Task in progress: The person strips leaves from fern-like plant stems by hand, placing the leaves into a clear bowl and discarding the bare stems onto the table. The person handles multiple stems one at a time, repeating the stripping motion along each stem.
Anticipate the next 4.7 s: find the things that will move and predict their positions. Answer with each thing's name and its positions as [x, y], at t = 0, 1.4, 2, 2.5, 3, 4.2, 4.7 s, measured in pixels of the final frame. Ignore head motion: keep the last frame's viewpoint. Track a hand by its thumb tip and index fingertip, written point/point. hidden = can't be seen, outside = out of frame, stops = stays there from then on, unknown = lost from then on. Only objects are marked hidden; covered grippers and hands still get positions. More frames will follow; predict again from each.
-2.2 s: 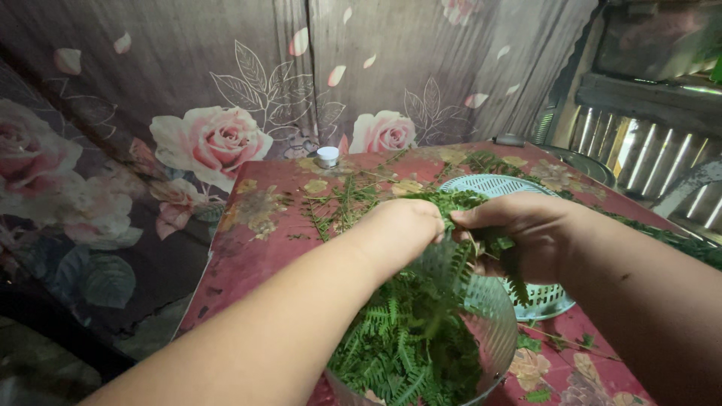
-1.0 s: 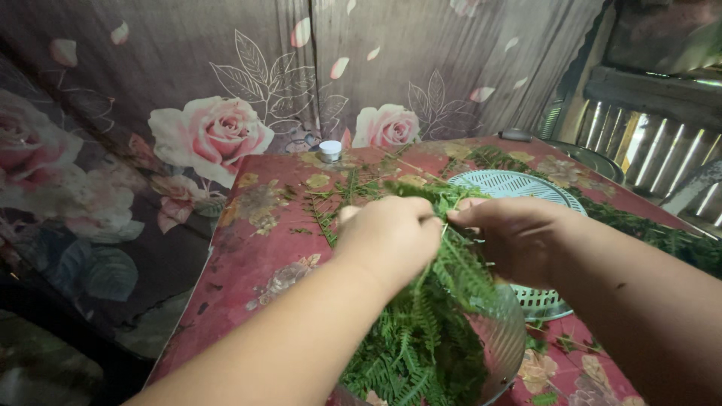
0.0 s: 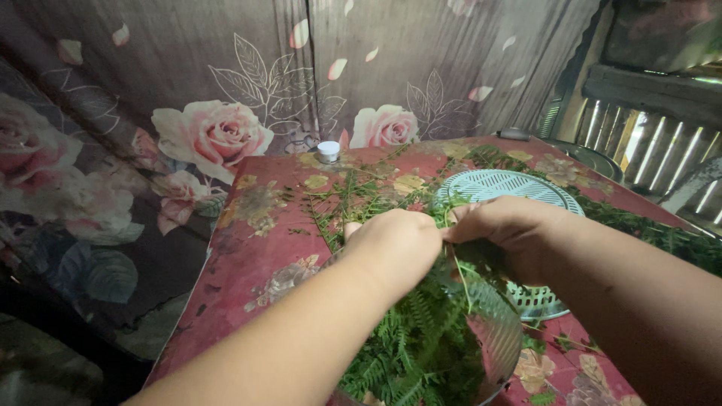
leafy fern frond: [455, 250] [433, 194] [439, 217] [433, 234] [436, 241] [447, 241] [474, 216]
left hand: [428, 238]/[427, 250] [398, 192]/[399, 207] [399, 205]/[403, 203] [384, 236]/[386, 234] [399, 218]/[398, 220] [395, 226]/[397, 231] [384, 222]/[388, 226]
right hand: [452, 231]/[456, 231] [434, 179]/[429, 187] [405, 197]/[402, 195] [401, 219]/[401, 222] [404, 222]/[404, 221] [417, 216]/[413, 222] [450, 173]/[449, 178]

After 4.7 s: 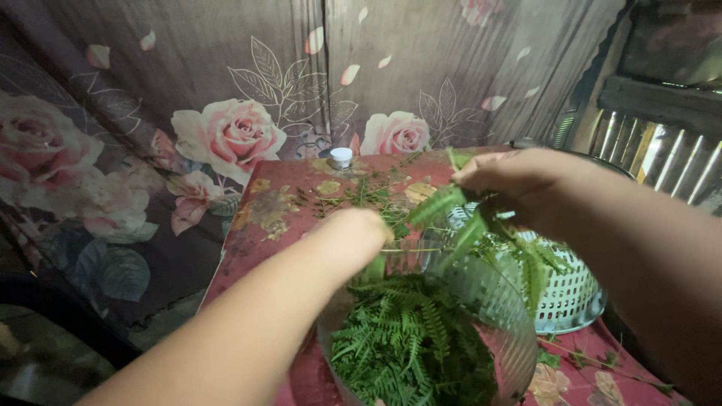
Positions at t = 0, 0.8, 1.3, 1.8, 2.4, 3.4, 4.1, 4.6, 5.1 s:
leafy fern frond: [487, 223] [469, 229] [464, 237] [467, 227] [514, 222] hidden hidden hidden hidden
large branched fern stem: hidden hidden hidden hidden hidden [578, 258] [564, 254] [564, 252] [502, 306]
left hand: [397, 226]/[400, 231] [410, 209]/[414, 215] [449, 188]/[454, 196] [434, 217]/[437, 227] [389, 242]/[393, 240] [395, 308]/[396, 296] [398, 279]/[387, 266] [453, 231]/[450, 230] [451, 251]/[443, 249]
right hand: [464, 180]/[463, 185] [437, 206]/[444, 210] [434, 214]/[429, 216] [428, 205]/[429, 209] [492, 171]/[494, 181] [489, 262]/[488, 265] [522, 250]/[507, 244] [496, 246]/[482, 248] [450, 231]/[450, 235]

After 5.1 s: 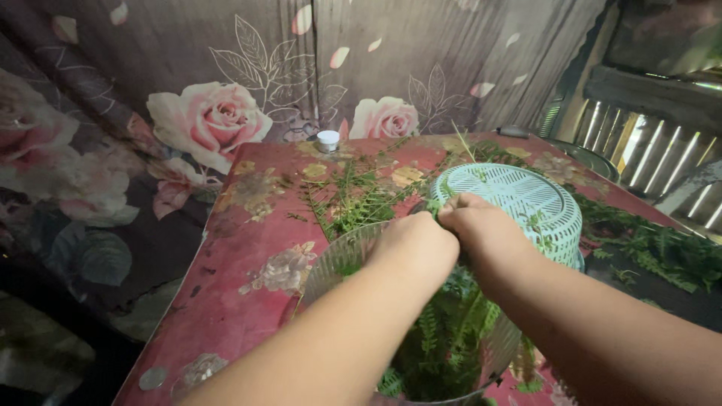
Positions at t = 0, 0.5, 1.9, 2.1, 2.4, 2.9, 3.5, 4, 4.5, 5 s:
large branched fern stem: [491, 288] [494, 274] [492, 245] [470, 228] [475, 234] [482, 233] [482, 234] [473, 248] [497, 236] [489, 235]
left hand: [442, 234]/[433, 234] [435, 223]/[433, 225] [453, 208]/[450, 212] [445, 191]/[445, 198] [433, 181]/[432, 197] [438, 189]/[429, 196] [434, 200]/[429, 201] [428, 209]/[423, 212] [425, 225]/[421, 229] [439, 182]/[442, 192]
right hand: [440, 215]/[440, 219] [464, 228]/[467, 234] [453, 175]/[453, 179] [480, 186]/[470, 172] [461, 224]/[463, 226] [455, 207]/[461, 216] [447, 201]/[461, 207] [444, 208]/[446, 215] [468, 186]/[471, 198] [441, 200]/[458, 208]

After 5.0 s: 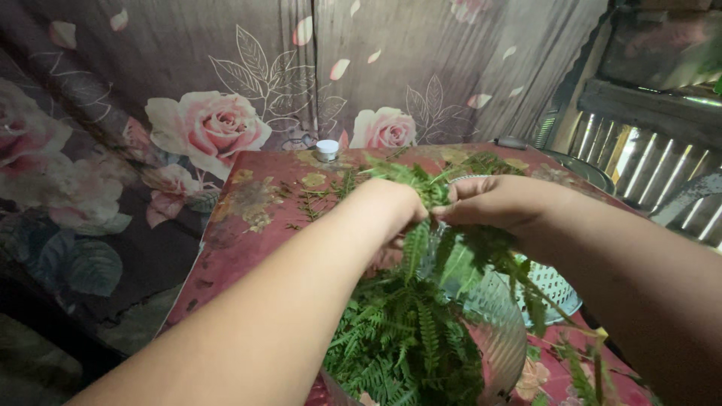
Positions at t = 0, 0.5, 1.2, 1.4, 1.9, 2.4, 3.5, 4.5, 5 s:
large branched fern stem: [491, 248] [495, 263] [494, 259] [494, 258] [507, 255] [504, 253] [489, 248] [487, 256] [473, 260]
left hand: [440, 192]/[444, 202] [400, 189]/[417, 190] [426, 240]/[423, 245] [420, 232]/[421, 242] [410, 221]/[411, 224] [420, 224]/[418, 235] [409, 238]/[410, 244] [407, 237]/[410, 237] [441, 220]/[442, 221]
right hand: [442, 211]/[460, 219] [447, 209]/[449, 226] [443, 231]/[447, 247] [446, 225]/[452, 239] [459, 223]/[467, 240] [455, 225]/[465, 244] [433, 221]/[462, 240] [451, 203]/[447, 221] [456, 186]/[437, 207]

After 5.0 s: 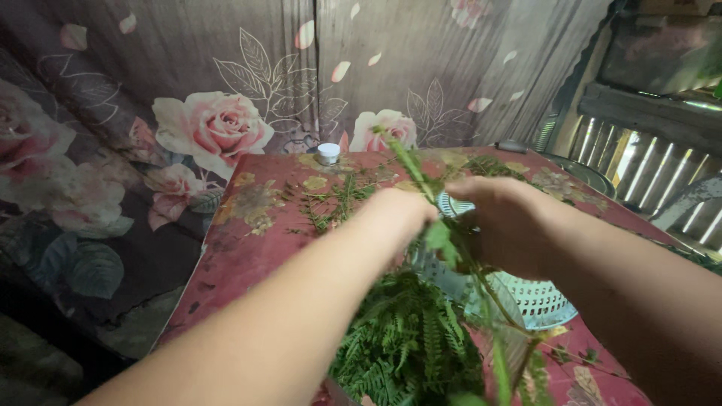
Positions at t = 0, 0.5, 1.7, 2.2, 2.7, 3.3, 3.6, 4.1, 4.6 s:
large branched fern stem: [472, 262] [482, 256] [502, 240] [480, 240] [491, 248] [477, 252] [443, 228] [460, 216] [444, 201]
left hand: [440, 222]/[440, 223] [425, 223]/[427, 227] [405, 198]/[416, 204] [401, 196]/[418, 200] [428, 232]/[427, 241] [431, 211]/[430, 226] [417, 165]/[434, 178] [418, 147]/[435, 163] [402, 138]/[416, 152]
right hand: [455, 189]/[436, 209] [452, 230]/[454, 234] [459, 202]/[466, 213] [447, 209]/[460, 214] [442, 232]/[448, 235] [460, 161]/[446, 217] [487, 158]/[468, 174] [463, 210]/[463, 201] [511, 186]/[492, 176]

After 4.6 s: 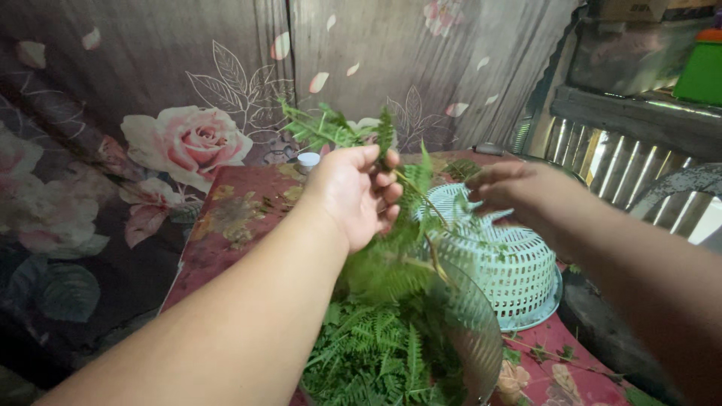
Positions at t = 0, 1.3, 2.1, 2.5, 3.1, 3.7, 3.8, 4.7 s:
large branched fern stem: [420, 209] [421, 154] [363, 148] [425, 144] [452, 171] [455, 223] [456, 222] [466, 239]
left hand: [376, 148]/[390, 162] [322, 131]/[331, 136] [279, 117]/[294, 124] [326, 96]/[350, 98] [374, 126]/[387, 129] [378, 231]/[379, 233] [382, 225]/[384, 228] [432, 242]/[426, 245]
right hand: [484, 192]/[467, 182] [493, 170]/[487, 175] [362, 139]/[339, 156] [428, 169]/[422, 154] [475, 191]/[466, 212] [485, 211]/[477, 219] [496, 211]/[480, 217] [470, 201]/[460, 215]

